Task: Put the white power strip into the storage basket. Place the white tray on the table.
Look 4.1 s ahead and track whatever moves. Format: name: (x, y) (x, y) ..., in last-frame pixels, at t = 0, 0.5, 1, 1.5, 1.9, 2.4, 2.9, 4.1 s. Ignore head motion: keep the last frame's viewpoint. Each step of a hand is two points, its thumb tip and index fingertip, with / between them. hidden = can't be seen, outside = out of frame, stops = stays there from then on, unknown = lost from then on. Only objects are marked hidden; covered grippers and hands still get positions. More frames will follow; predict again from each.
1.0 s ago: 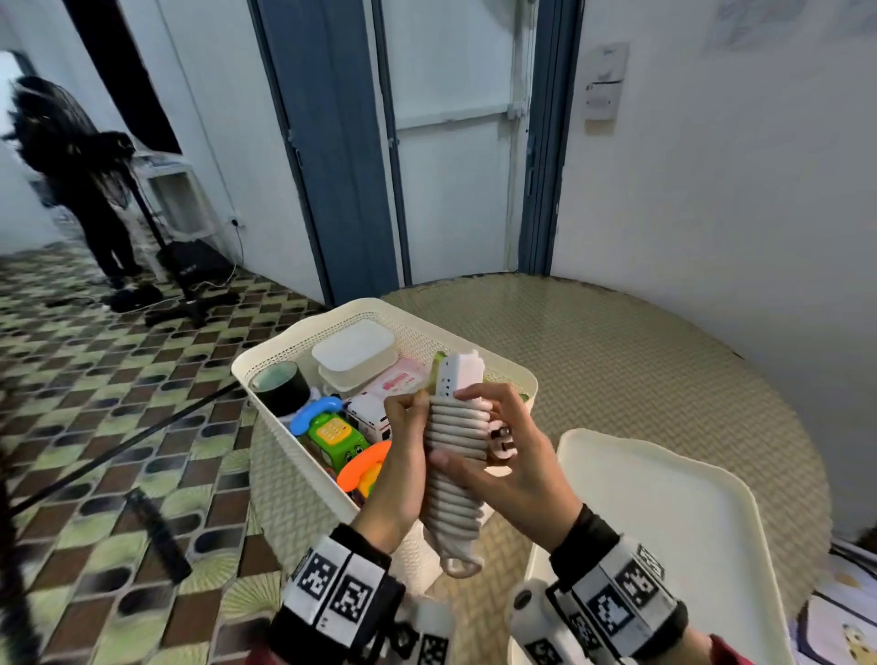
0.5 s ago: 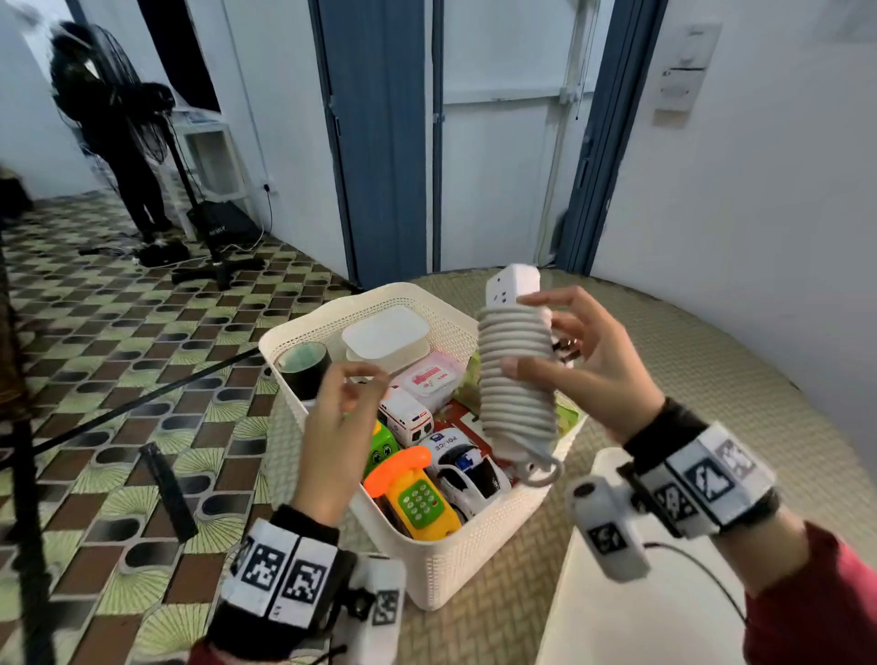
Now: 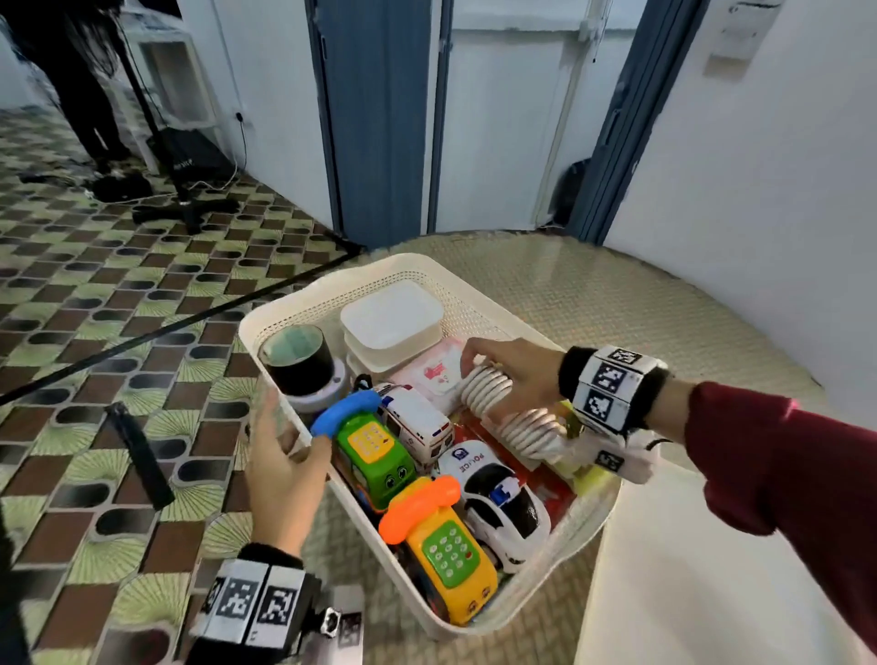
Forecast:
white power strip with wrapped cord: (510, 411) (506, 431) stops
white rectangular tray: (719, 590) (719, 590) (719, 590) (719, 590) (719, 590) outside outside outside
left hand: (321, 436)/(279, 386) (317, 441)/(278, 392) (320, 440)/(281, 392) (400, 382)/(382, 341) (674, 546)/(675, 516) outside outside outside
right hand: (485, 418)/(469, 373) (487, 455)/(464, 406) (513, 450)/(468, 408) (504, 379)/(491, 363) (749, 530)/(728, 528) outside outside outside

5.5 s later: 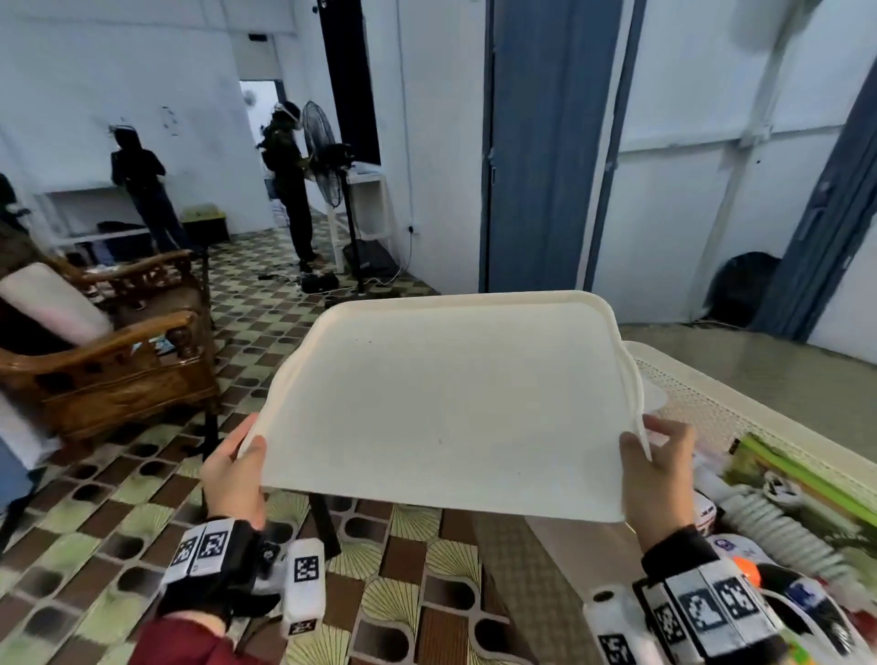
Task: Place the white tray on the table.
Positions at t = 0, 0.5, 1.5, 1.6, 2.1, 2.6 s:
white rectangular tray: (449, 400) (560, 385) (703, 475) (700, 477) (700, 486) (767, 448)
cream perforated storage basket: (713, 514) (713, 514) (713, 514) (713, 514) (600, 542) (675, 507)
left hand: (267, 436)/(260, 414) (417, 356)/(414, 337) (521, 378)/(536, 362) (521, 380)/(535, 365) (531, 380)/(541, 372) (597, 355)/(606, 348)
right hand: (630, 434)/(644, 422) (711, 462)/(732, 455) outside outside outside outside

